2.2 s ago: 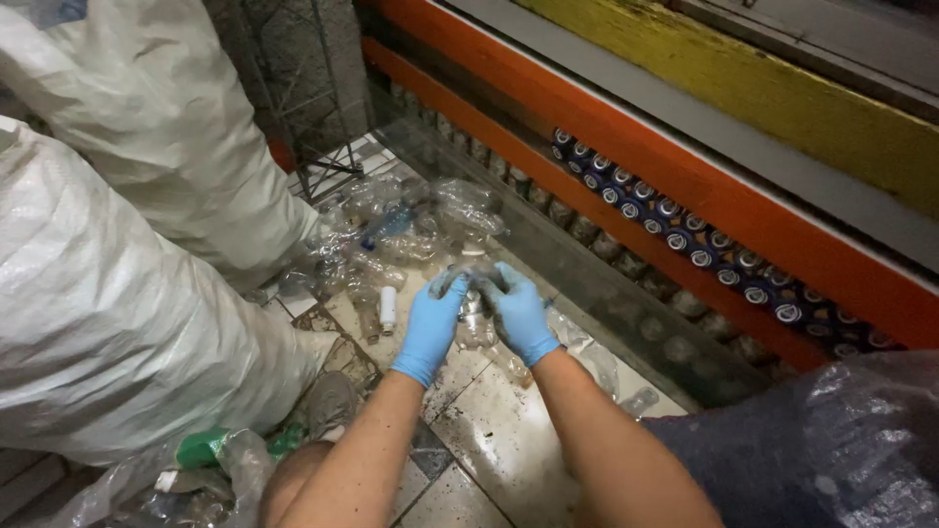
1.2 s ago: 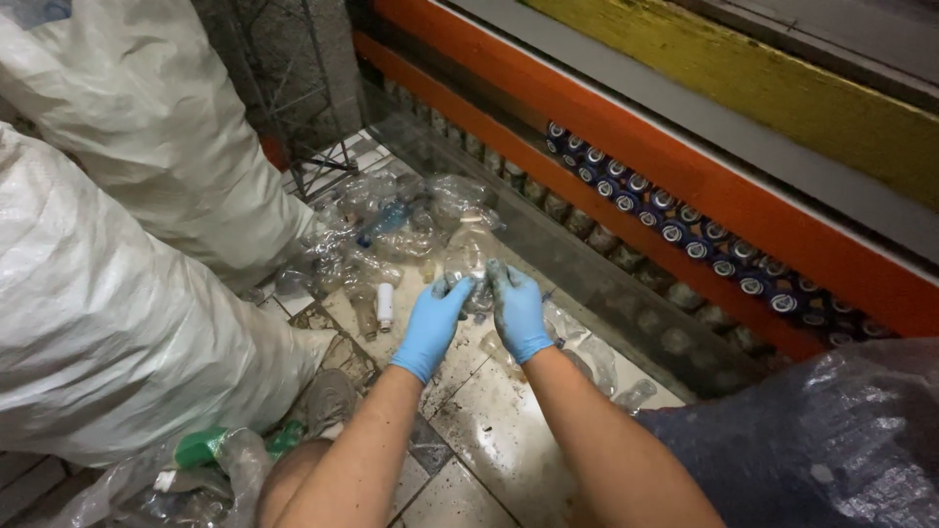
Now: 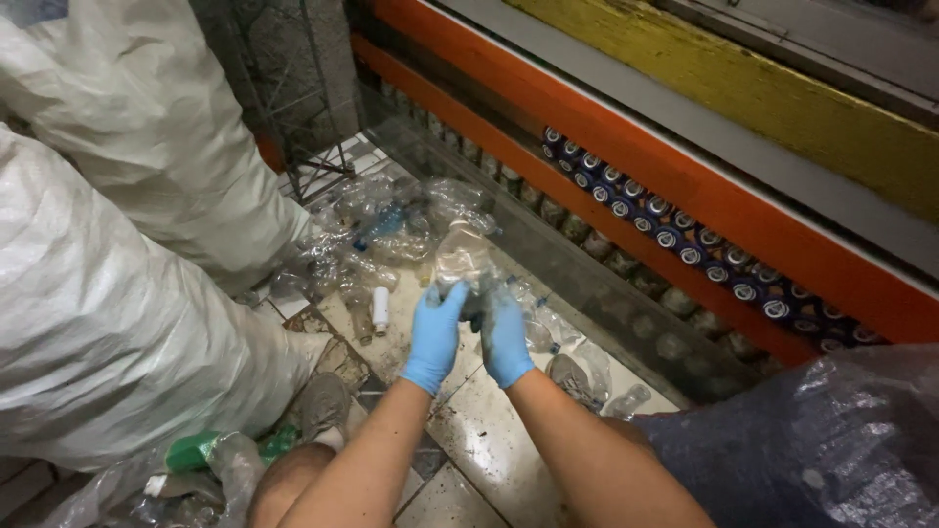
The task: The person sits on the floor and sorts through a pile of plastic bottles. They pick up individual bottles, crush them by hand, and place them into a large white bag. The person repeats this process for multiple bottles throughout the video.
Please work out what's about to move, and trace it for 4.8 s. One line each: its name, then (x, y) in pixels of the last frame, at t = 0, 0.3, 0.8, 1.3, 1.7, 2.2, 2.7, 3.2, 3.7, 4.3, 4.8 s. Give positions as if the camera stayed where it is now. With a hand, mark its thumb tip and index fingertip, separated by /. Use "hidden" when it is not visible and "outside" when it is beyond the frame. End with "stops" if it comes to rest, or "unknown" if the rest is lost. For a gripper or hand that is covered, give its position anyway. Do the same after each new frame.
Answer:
clear plastic bottle with white cap: (464, 267) (461, 264) (466, 266) (460, 269) (448, 275) (446, 292) (452, 299) (448, 296) (459, 304) (454, 309) (460, 316)
left hand: (475, 277)/(470, 275) (462, 280)/(464, 286) (460, 276)/(460, 278) (462, 276)/(459, 277) (458, 256)/(438, 251) (449, 268)/(429, 260) (460, 287)/(452, 283) (428, 276)/(443, 270) (449, 291)/(460, 275) (470, 319)/(455, 308) (463, 326)/(455, 315)
right hand: (479, 290)/(473, 296) (468, 282)/(468, 294) (462, 293)/(468, 303) (471, 283)/(464, 299) (468, 297)/(468, 296) (463, 287)/(462, 290) (465, 296)/(466, 298) (449, 302)/(441, 298) (441, 323)/(451, 311) (454, 326)/(458, 309) (457, 338)/(458, 312)

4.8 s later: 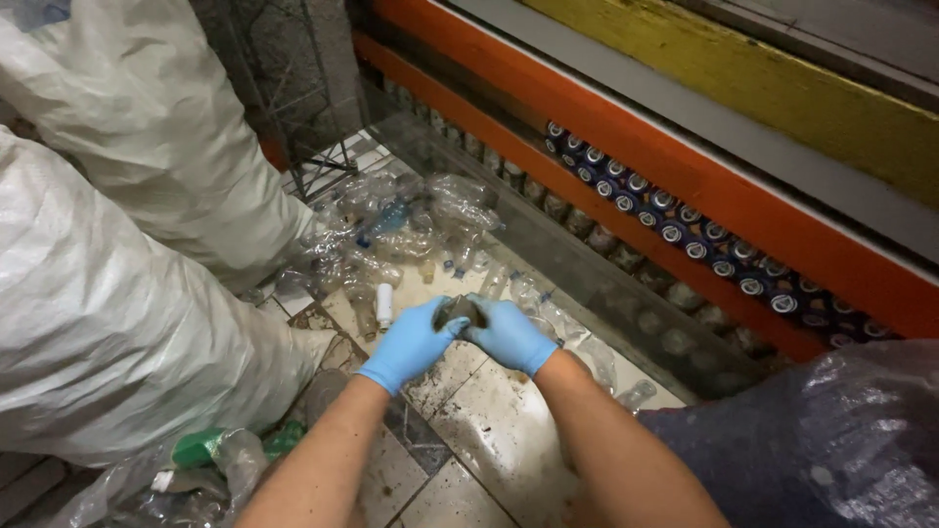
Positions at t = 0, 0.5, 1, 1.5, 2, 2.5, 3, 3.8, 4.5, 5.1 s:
clear plastic bottle with white cap: (461, 312) (456, 307) (463, 307) (455, 292) (250, 376) outside hidden hidden hidden hidden
clear plastic bottle with orange cap: hidden hidden hidden hidden (507, 357) (507, 357) (507, 357) (507, 357) (494, 366) (479, 371)
left hand: (464, 323)/(456, 311) (458, 312)/(449, 301) (457, 318)/(454, 303) (453, 301)/(446, 288) (262, 389)/(239, 364) outside outside/(156, 507) (475, 434)/(460, 418) (464, 440)/(449, 420) (471, 405)/(454, 368)
right hand: (458, 334)/(459, 308) (453, 324)/(454, 306) (465, 321)/(463, 306) (452, 324)/(453, 301) (451, 355)/(454, 336) (453, 371)/(457, 362) (457, 364)/(469, 343) (531, 390)/(547, 398) (502, 389)/(517, 381) (499, 383)/(487, 351)

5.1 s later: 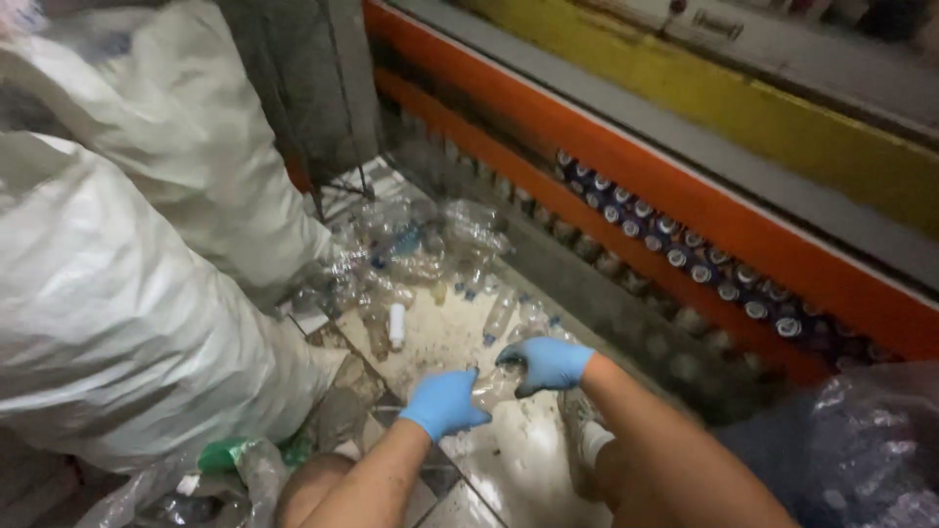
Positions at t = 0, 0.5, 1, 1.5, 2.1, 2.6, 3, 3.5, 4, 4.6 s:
clear plastic bottle with orange cap: (496, 384) (473, 299) (481, 280) (486, 291) (477, 293) (478, 293) (482, 294) (482, 290) (477, 282) (456, 291)
left hand: (488, 417)/(471, 382) (477, 313)/(487, 311) (470, 290)/(483, 288) (481, 310)/(495, 310) (472, 309)/(486, 320) (471, 315)/(488, 319) (482, 313)/(492, 312) (478, 311)/(490, 311) (478, 307)/(478, 299) (467, 294)/(466, 292)
right hand: (515, 396)/(503, 366) (481, 322)/(462, 328) (485, 306)/(471, 308) (489, 316)/(484, 329) (491, 313)/(483, 323) (487, 314)/(478, 322) (495, 310)/(484, 330) (490, 311)/(478, 330) (486, 316)/(478, 323) (468, 323)/(463, 344)

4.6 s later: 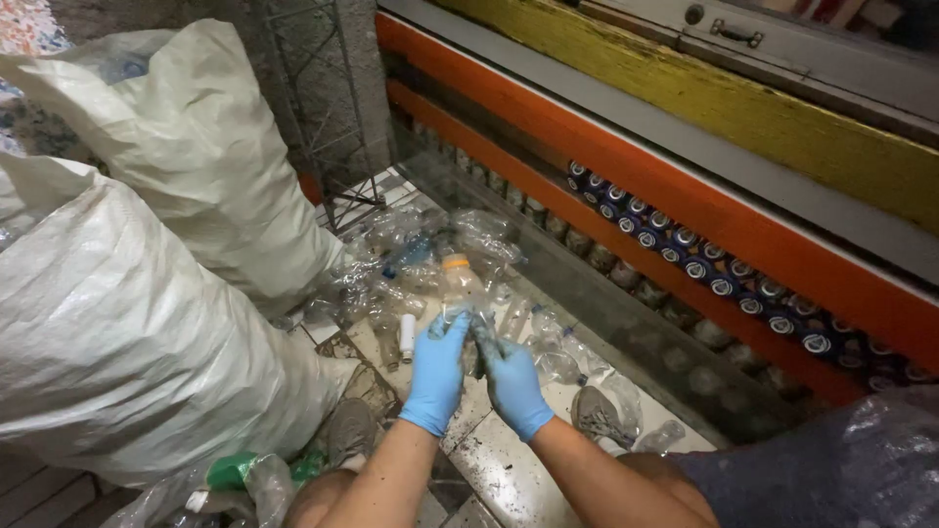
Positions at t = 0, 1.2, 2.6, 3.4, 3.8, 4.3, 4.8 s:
clear plastic bottle with orange cap: (464, 305) (490, 323) (466, 324) (485, 313) (463, 302) (470, 299) (454, 302)
left hand: (474, 309)/(473, 306) (502, 315)/(490, 302) (455, 302)/(463, 291) (489, 318)/(500, 315) (463, 307)/(473, 308) (485, 321)/(491, 312) (450, 274)/(460, 284)
right hand: (475, 338)/(470, 360) (492, 341)/(477, 330) (474, 335)/(453, 341) (494, 325)/(477, 323) (482, 333)/(473, 362) (492, 325)/(478, 336) (480, 333)/(484, 358)

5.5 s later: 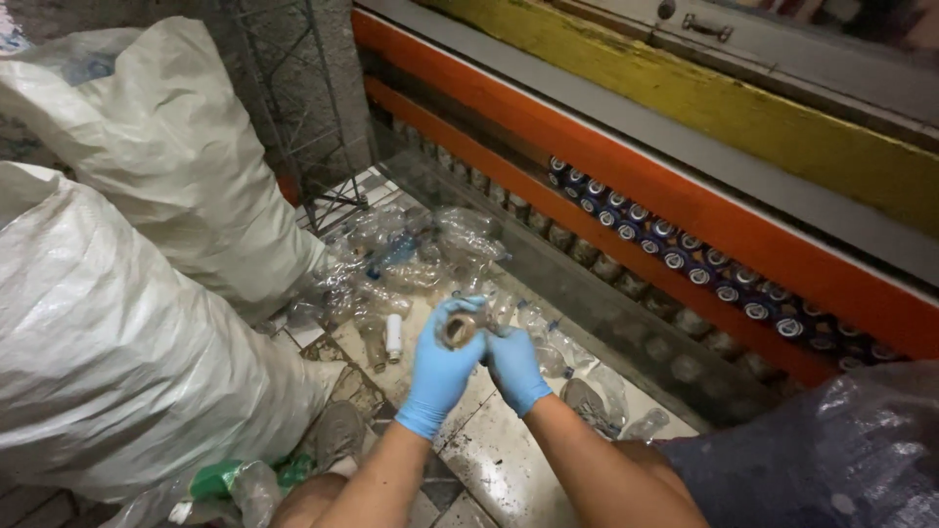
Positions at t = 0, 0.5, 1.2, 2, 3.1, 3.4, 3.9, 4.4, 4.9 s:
clear plastic bottle with orange cap: (465, 326) (445, 325) (459, 338) (461, 333) (466, 329) (471, 330) (468, 332) (453, 325) (504, 339)
left hand: (485, 332)/(475, 308) (434, 309)/(431, 301) (478, 330)/(466, 310) (459, 334)/(452, 310) (473, 345)/(466, 318) (474, 345)/(465, 320) (490, 328)/(460, 310) (476, 321)/(463, 317) (517, 349)/(495, 312)
right hand: (476, 336)/(474, 335) (469, 336)/(463, 343) (465, 332)/(468, 358) (471, 341)/(482, 364) (480, 334)/(487, 350) (477, 342)/(482, 329) (466, 336)/(465, 335) (469, 340)/(465, 314) (505, 328)/(487, 314)

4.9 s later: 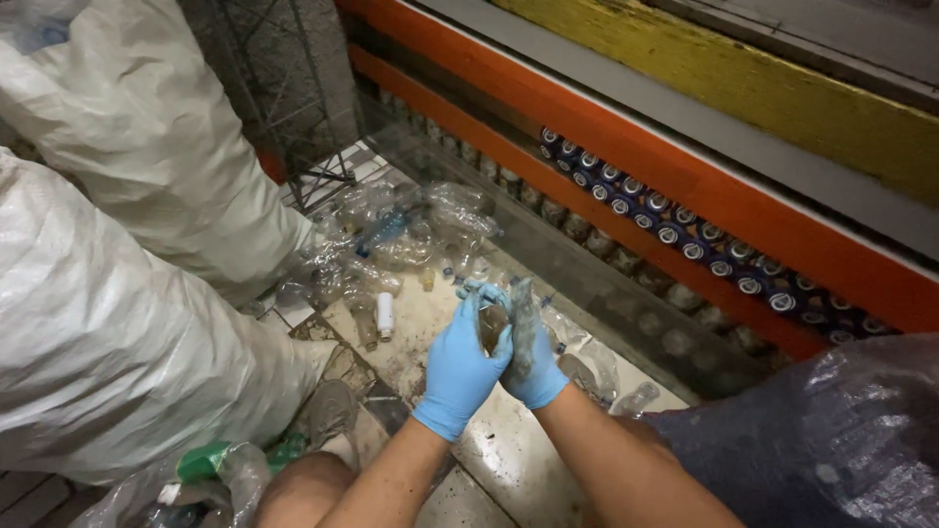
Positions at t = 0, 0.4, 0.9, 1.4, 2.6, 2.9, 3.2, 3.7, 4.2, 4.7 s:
clear plastic bottle with orange cap: (491, 323) (489, 328) (489, 338) (477, 359) (459, 324) (317, 364) (86, 523) hidden hidden hidden
left hand: (505, 332)/(481, 294) (504, 339)/(468, 297) (433, 298)/(428, 264) (453, 324)/(477, 314) (486, 345)/(447, 301) (338, 370)/(298, 339) (118, 503)/(16, 519) outside (310, 356)/(297, 330) (478, 344)/(466, 341)
right hand: (492, 311)/(473, 296) (491, 327)/(480, 313) (493, 330)/(459, 324) (478, 339)/(466, 329) (491, 346)/(517, 284) (514, 286)/(466, 298) (511, 291)/(482, 309) (484, 303)/(465, 314) (547, 272)/(537, 277) (551, 308)/(562, 313)

